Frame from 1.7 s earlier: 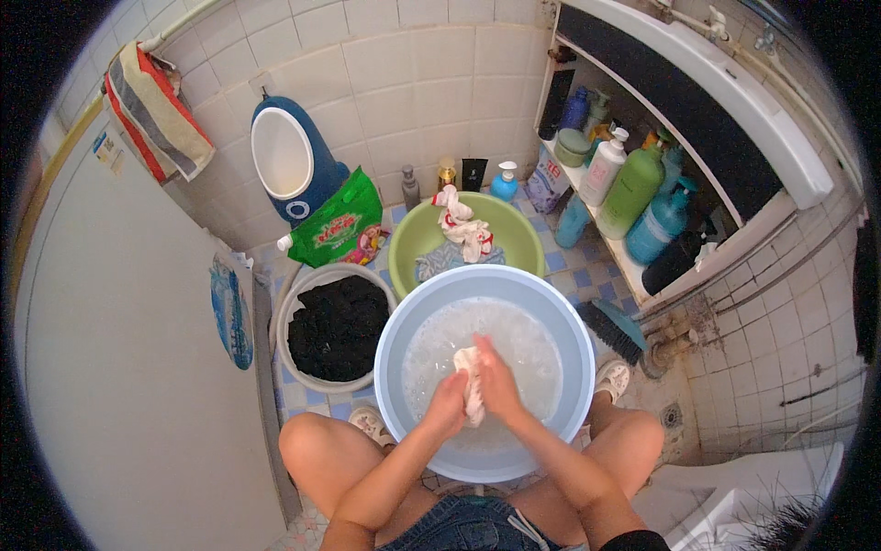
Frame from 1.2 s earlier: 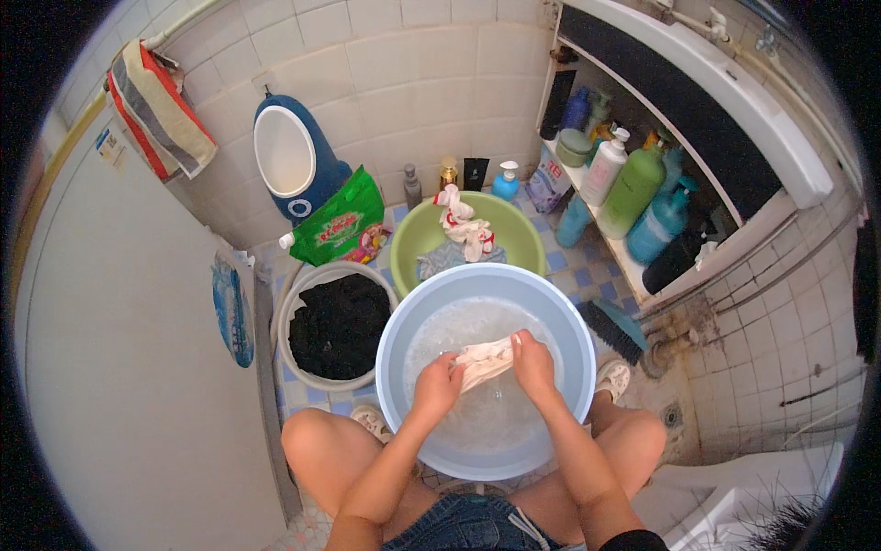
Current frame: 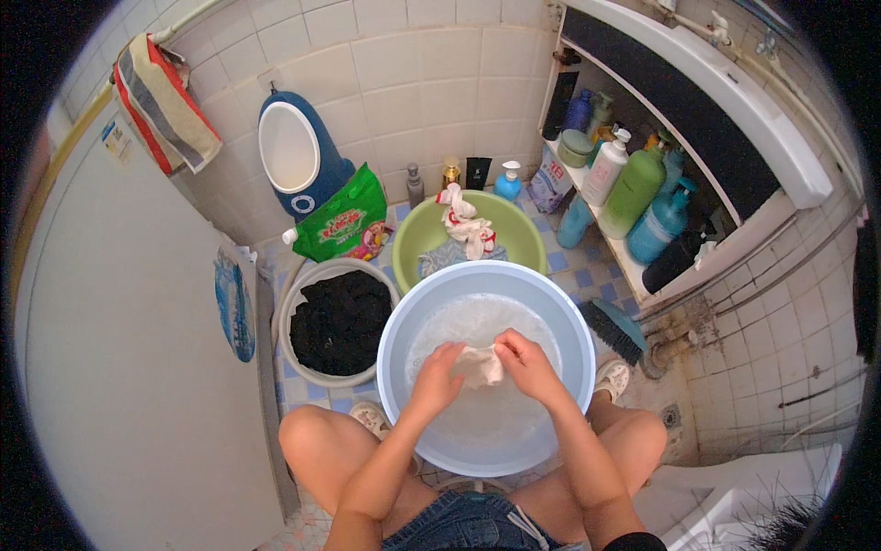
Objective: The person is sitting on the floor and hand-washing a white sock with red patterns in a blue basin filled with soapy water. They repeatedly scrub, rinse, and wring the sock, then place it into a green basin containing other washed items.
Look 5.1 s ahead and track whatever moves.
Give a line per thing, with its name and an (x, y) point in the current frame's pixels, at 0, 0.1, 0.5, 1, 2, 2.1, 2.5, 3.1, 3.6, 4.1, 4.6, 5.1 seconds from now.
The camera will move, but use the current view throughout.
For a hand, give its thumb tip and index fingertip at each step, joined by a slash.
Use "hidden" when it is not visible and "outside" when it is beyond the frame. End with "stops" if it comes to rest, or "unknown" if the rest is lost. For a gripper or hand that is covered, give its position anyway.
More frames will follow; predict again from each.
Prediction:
white sock: (480, 365) (492, 367) (503, 364) (466, 376) (467, 368) (478, 370) (481, 371) (462, 375) (462, 375) (456, 366) (481, 352) (488, 356)
left hand: (463, 377)/(464, 352) (469, 379)/(470, 351) (474, 374)/(476, 357) (452, 347)/(455, 339) (463, 359)/(477, 351) (468, 361)/(480, 352) (471, 361)/(480, 354) (452, 352)/(464, 345) (454, 353)/(465, 344) (457, 356)/(471, 350) (468, 359)/(462, 346) (469, 366)/(464, 362)
right hand: (498, 350)/(498, 351) (502, 348)/(500, 351) (520, 333)/(519, 337) (458, 380)/(459, 364) (474, 363)/(474, 338) (480, 357)/(483, 332) (486, 348)/(489, 326) (457, 376)/(452, 349) (454, 378)/(448, 349) (468, 366)/(463, 343) (497, 343)/(495, 334) (507, 342)/(508, 334)

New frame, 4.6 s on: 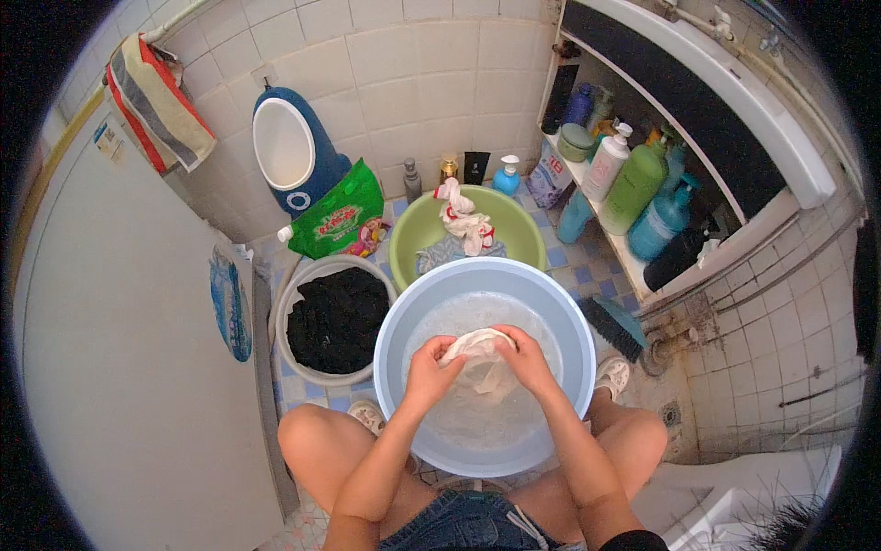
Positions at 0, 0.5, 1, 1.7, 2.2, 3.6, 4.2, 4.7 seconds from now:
white sock: (479, 351) (486, 355) (462, 365) (462, 372) (460, 381) (477, 372) (478, 378) (460, 374)
left hand: (465, 358)/(460, 345) (467, 366)/(462, 361) (453, 344)/(462, 332) (451, 354)/(465, 349) (447, 351)/(458, 341) (463, 363)/(475, 353) (464, 363)/(475, 351) (449, 353)/(461, 341)
right hand: (495, 342)/(493, 332) (505, 341)/(506, 332) (458, 376)/(461, 346) (460, 370)/(458, 344) (452, 381)/(452, 349) (473, 364)/(472, 338) (485, 354)/(486, 332) (457, 371)/(452, 350)

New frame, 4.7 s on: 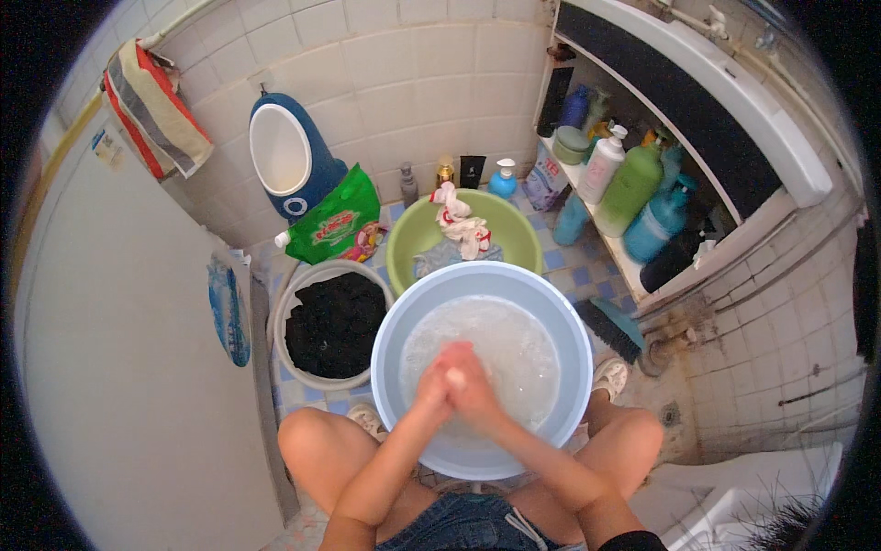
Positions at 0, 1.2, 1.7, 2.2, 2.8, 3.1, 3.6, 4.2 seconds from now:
white sock: (456, 377) (465, 366) (494, 361) (482, 355) (462, 347) (460, 351) (460, 365) (473, 373)
left hand: (445, 357)/(457, 345) (453, 400)/(453, 380) (483, 385)/(476, 361) (475, 365)/(469, 351) (444, 336)/(440, 327) (461, 348)/(463, 332) (461, 358)/(469, 350) (466, 359)/(475, 353)
right hand: (453, 375)/(447, 354) (498, 377)/(497, 364) (519, 347)/(513, 340) (495, 339)/(492, 333) (472, 347)/(479, 333) (458, 363)/(467, 353) (465, 371)/(468, 344) (478, 354)/(477, 330)

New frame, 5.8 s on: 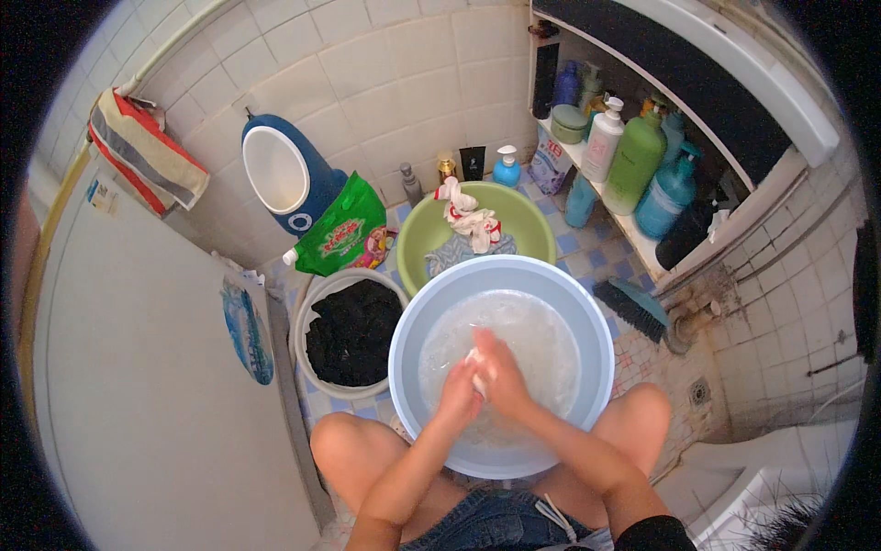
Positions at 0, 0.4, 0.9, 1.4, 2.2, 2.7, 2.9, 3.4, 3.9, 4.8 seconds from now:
white sock: (476, 375) (470, 376) (512, 352) (463, 361) (488, 377) (478, 375) (474, 381) (488, 367) (498, 358) (493, 375)
left hand: (473, 360)/(484, 351) (462, 357)/(477, 351) (506, 380)/(502, 365) (458, 347)/(459, 339) (478, 356)/(483, 343) (469, 355)/(480, 347) (471, 355)/(481, 348) (470, 384)/(468, 362) (467, 363)/(456, 350) (505, 391)/(492, 356)
right hand: (479, 365)/(477, 337) (466, 385)/(460, 358) (539, 304)/(521, 314) (468, 385)/(469, 371) (491, 356)/(483, 332) (482, 368)/(478, 356) (474, 380)/(471, 367) (499, 361)/(504, 341) (509, 364)/(501, 347) (505, 368)/(498, 361)

